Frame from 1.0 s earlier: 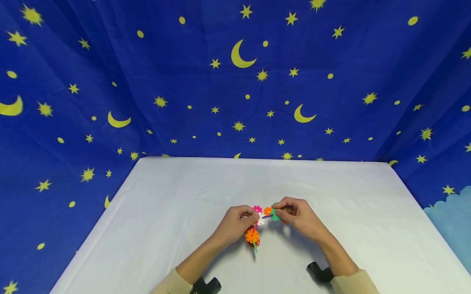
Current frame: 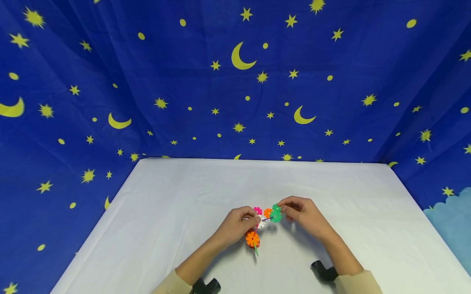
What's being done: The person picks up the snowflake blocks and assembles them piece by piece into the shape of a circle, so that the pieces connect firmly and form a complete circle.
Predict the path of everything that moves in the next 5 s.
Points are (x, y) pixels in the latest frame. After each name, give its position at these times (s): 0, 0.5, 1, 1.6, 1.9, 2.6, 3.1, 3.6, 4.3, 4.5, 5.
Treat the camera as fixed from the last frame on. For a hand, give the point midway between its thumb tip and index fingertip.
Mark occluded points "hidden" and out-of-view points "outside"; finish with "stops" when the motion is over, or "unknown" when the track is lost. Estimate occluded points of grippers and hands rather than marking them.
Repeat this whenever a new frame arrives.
white snowflake block: hidden hidden (303, 216) (304, 215) (301, 215) (296, 207) (289, 209) (285, 211) (283, 211) (281, 211) (278, 212)
right hand: (279, 208) (290, 204) (298, 210) (300, 216) (298, 217) (291, 211) (286, 213) (281, 215) (279, 214) stops

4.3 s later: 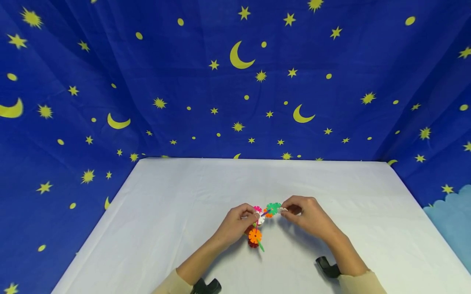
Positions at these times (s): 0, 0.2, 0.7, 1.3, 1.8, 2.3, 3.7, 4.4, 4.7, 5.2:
multicolored chain of snowflake blocks: (260, 220) (259, 221) (261, 227) (259, 230) (257, 228) (256, 229) (254, 230) (250, 228) stops
green snowflake block: (272, 209) (270, 208) (269, 213) (268, 216) (266, 215) (264, 213) (261, 211) (257, 209) stops
white snowflake block: (283, 210) (281, 210) (278, 211) (275, 215) (274, 213) (273, 211) (270, 209) (266, 209) stops
left hand: (258, 216) (258, 211) (261, 215) (261, 218) (260, 214) (261, 212) (260, 211) (256, 208) stops
right hand: (279, 213) (278, 213) (276, 215) (275, 219) (272, 216) (272, 214) (279, 210) (279, 204) (275, 205) (272, 206)

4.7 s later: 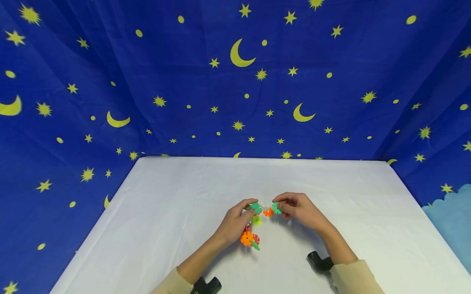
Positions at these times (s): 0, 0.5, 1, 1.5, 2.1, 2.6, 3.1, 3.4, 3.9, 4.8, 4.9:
multicolored chain of snowflake blocks: (248, 226) (247, 227) (247, 235) (245, 236) (248, 223) (253, 220) (266, 197) (267, 195) (269, 193) (279, 190) (284, 189)
green snowflake block: (255, 209) (256, 208) (255, 210) (254, 210) (260, 212) (269, 221) (282, 203) (284, 202) (285, 200) (291, 202) (299, 199)
white snowflake block: (265, 208) (264, 208) (263, 210) (261, 209) (270, 217) (277, 225) hidden hidden hidden (290, 213) (296, 213)
green snowflake block: (277, 208) (274, 210) (270, 212) (268, 213) (276, 222) (282, 235) (292, 219) (294, 218) (295, 217) (289, 222) (296, 222)
left hand: (255, 206) (254, 204) (256, 204) (255, 205) (253, 202) (252, 204) (245, 201) (242, 206) (234, 225) stops
right hand: (275, 204) (272, 205) (269, 208) (266, 209) (267, 216) (264, 219) (276, 203) (278, 201) (280, 200) (280, 196) (280, 193)

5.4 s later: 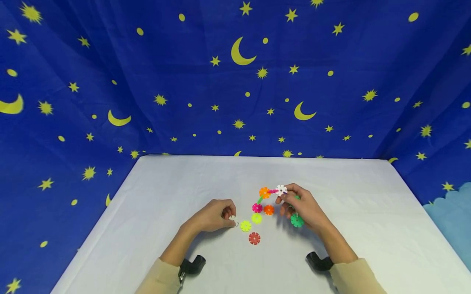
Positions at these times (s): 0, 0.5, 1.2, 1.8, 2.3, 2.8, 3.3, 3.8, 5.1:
multicolored chain of snowflake blocks: (281, 190) (284, 193) (284, 196) (277, 200) (274, 202) (276, 205) (272, 207) (271, 208) (278, 204)
green snowflake block: (297, 198) (293, 210) (291, 215) (290, 218) (289, 221) (289, 224) (287, 227) (287, 228) (294, 224)
white snowflake block: (297, 214) (297, 217) (294, 223) (293, 227) (291, 230) (292, 233) (288, 235) (287, 236) (293, 233)
green snowflake block: (297, 220) (296, 225) (293, 232) (291, 237) (290, 240) (291, 242) (285, 245) (284, 246) (290, 242)
white snowflake block: (233, 219) (232, 217) (237, 212) (246, 208) (248, 208) (249, 212) (251, 213) (252, 214) (256, 208)
left hand: (232, 222) (231, 220) (237, 213) (246, 206) (247, 207) (249, 209) (250, 210) (251, 212) (246, 218)
right hand: (279, 193) (280, 197) (274, 198) (271, 194) (267, 197) (266, 205) (263, 200) (262, 203) (269, 198)

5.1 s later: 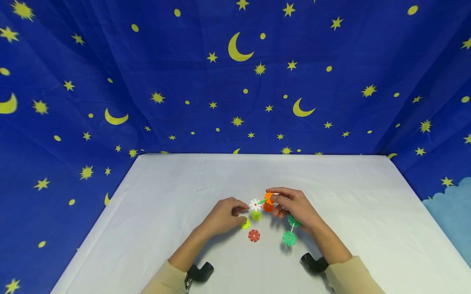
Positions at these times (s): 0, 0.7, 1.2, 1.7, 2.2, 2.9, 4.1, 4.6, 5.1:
multicolored chain of snowflake blocks: (277, 201) (280, 204) (283, 209) (283, 208) (281, 209) (280, 210) (278, 212) (277, 213) (281, 211)
green snowflake block: (294, 221) (295, 226) (294, 231) (294, 232) (292, 233) (290, 233) (288, 236) (290, 237) (293, 235)
white snowflake block: (292, 229) (291, 234) (288, 239) (288, 239) (286, 239) (284, 240) (283, 242) (284, 245) (287, 241)
green snowflake block: (289, 238) (288, 243) (282, 245) (282, 246) (279, 246) (277, 246) (277, 249) (277, 251) (281, 248)
yellow snowflake block: (246, 224) (244, 221) (246, 216) (247, 210) (248, 209) (249, 208) (249, 207) (251, 209) (254, 208)

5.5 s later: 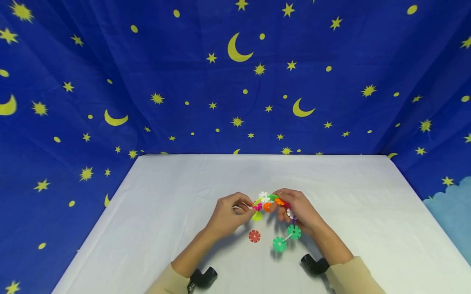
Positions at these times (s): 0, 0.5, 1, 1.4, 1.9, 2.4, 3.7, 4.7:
yellow snowflake block: (257, 202) (263, 193) (263, 194) (262, 195) (262, 196) (263, 194) (260, 203) (258, 205)
red snowflake block: (254, 236) (254, 236) (255, 236) (255, 236) (255, 229) (255, 221) (252, 210) (254, 211)
left hand: (252, 209) (247, 216) (256, 236) (255, 239) (255, 231) (255, 222) (250, 207) (251, 207)
right hand: (273, 195) (280, 192) (282, 188) (274, 195) (277, 193) (273, 194) (268, 196) (265, 197)

